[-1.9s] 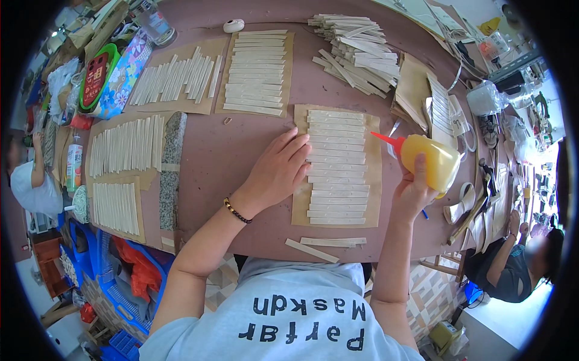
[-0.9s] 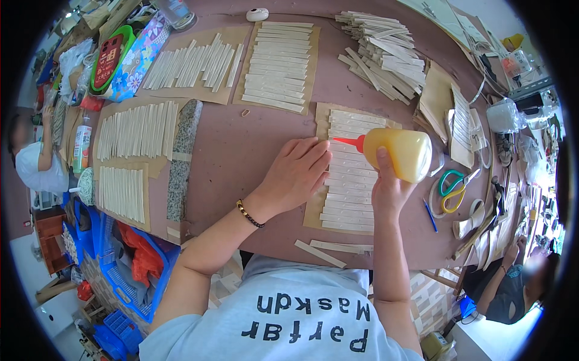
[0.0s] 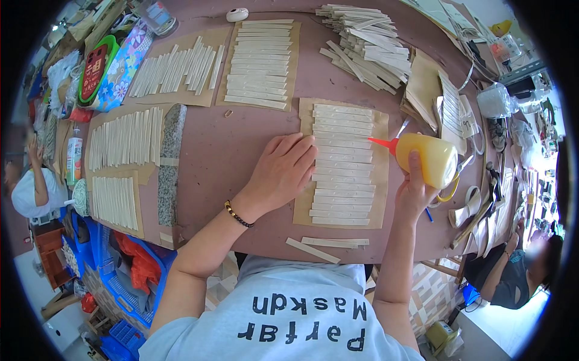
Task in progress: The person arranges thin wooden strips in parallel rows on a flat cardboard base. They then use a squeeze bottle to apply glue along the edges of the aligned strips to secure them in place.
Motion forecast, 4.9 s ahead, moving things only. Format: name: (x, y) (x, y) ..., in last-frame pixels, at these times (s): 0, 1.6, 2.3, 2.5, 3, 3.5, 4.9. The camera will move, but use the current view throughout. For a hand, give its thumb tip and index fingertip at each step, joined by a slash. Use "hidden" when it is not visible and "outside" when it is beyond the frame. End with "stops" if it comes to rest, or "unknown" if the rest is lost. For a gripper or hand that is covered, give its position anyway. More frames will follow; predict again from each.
yellow glue squeeze bottle with red nozzle: (423, 158) (412, 154) (432, 166) (421, 162) (386, 152) (384, 151) (421, 165)
right hand: (411, 151)/(428, 143) (398, 148)/(414, 138) (427, 160)/(435, 150) (417, 156)/(426, 147) (374, 149)/(388, 136) (364, 149)/(377, 135) (407, 158)/(423, 148)

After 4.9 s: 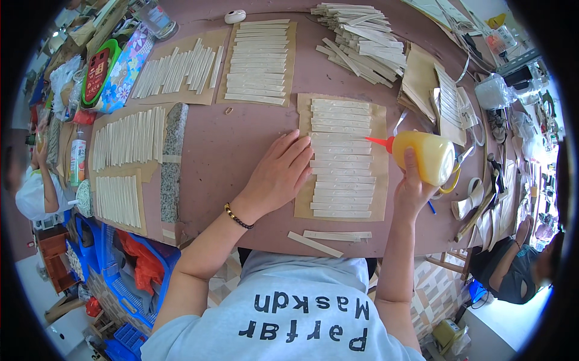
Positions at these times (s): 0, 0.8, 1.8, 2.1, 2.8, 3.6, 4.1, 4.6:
yellow glue squeeze bottle with red nozzle: (421, 155) (408, 150) (423, 158) (431, 160) (382, 152) (393, 155) (420, 163) (407, 157)
right hand: (406, 149)/(422, 139) (390, 143)/(404, 134) (413, 152)/(428, 140) (421, 154)/(435, 145) (363, 149)/(379, 131) (373, 152)/(391, 136) (406, 156)/(422, 146) (391, 152)/(407, 141)

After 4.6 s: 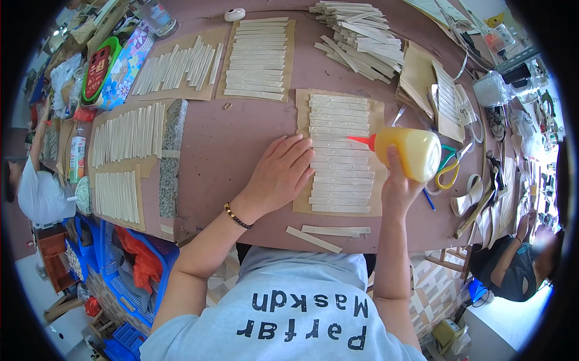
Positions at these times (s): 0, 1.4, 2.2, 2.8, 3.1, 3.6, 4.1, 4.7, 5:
yellow glue squeeze bottle with red nozzle: (405, 152) (426, 161) (440, 176) (422, 166) (410, 161) (374, 152) (375, 155) (396, 161) (416, 164)
right hand: (389, 147)/(405, 136) (415, 155)/(429, 145) (435, 171)/(446, 157) (412, 161)/(427, 150) (396, 156)/(412, 144) (351, 150)/(370, 131) (352, 152)/(370, 132) (377, 157)/(395, 141) (401, 159)/(420, 145)

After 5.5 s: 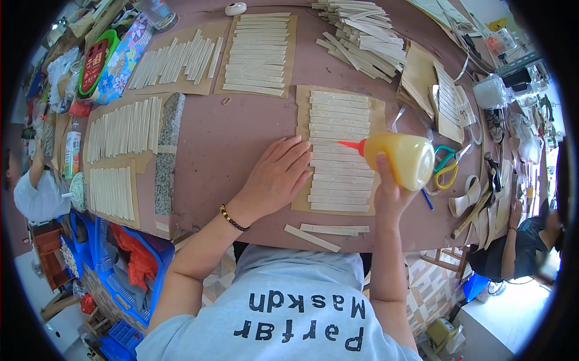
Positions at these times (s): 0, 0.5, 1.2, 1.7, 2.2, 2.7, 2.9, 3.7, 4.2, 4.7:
yellow glue squeeze bottle with red nozzle: (396, 158) (416, 162) (438, 175) (424, 173) (406, 169) (376, 163) (377, 165) (384, 167) (418, 175) (390, 167)
right hand: (377, 153)/(394, 139) (400, 155)/(418, 143) (428, 169)/(443, 159) (413, 169)/(430, 159) (390, 164)/(409, 150) (352, 160)/(373, 139) (352, 162)/(373, 141) (361, 163)/(384, 143) (401, 168)/(422, 156) (365, 162)/(389, 144)

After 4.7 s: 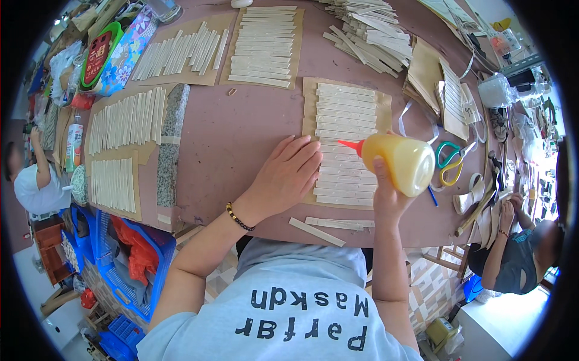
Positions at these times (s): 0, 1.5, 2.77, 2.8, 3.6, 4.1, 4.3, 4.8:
yellow glue squeeze bottle with red nozzle: (396, 161) (423, 171) (411, 173) (409, 171) (381, 163) (380, 166) (388, 167) (392, 168)
right hand: (372, 156)/(395, 137) (410, 164)/(430, 153) (391, 167)/(415, 151) (389, 167)/(413, 150) (350, 163)/(375, 137) (347, 168)/(373, 140) (358, 167)/(384, 141) (367, 166)/(393, 143)

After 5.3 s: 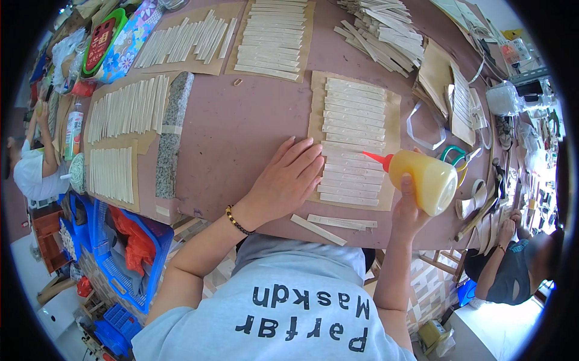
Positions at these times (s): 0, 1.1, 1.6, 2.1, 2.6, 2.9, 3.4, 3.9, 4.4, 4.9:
yellow glue squeeze bottle with red nozzle: (420, 179) (400, 169) (440, 184) (435, 189) (422, 184) (407, 175) (391, 172) (394, 176) (388, 177) (428, 189)
right hand: (402, 172)/(427, 156) (377, 165)/(402, 144) (427, 176)/(447, 163) (425, 183)/(442, 171) (407, 177)/(429, 162) (386, 171)/(409, 152) (363, 170)/(389, 144) (366, 174)/(393, 149) (361, 175)/(390, 149) (409, 180)/(433, 166)

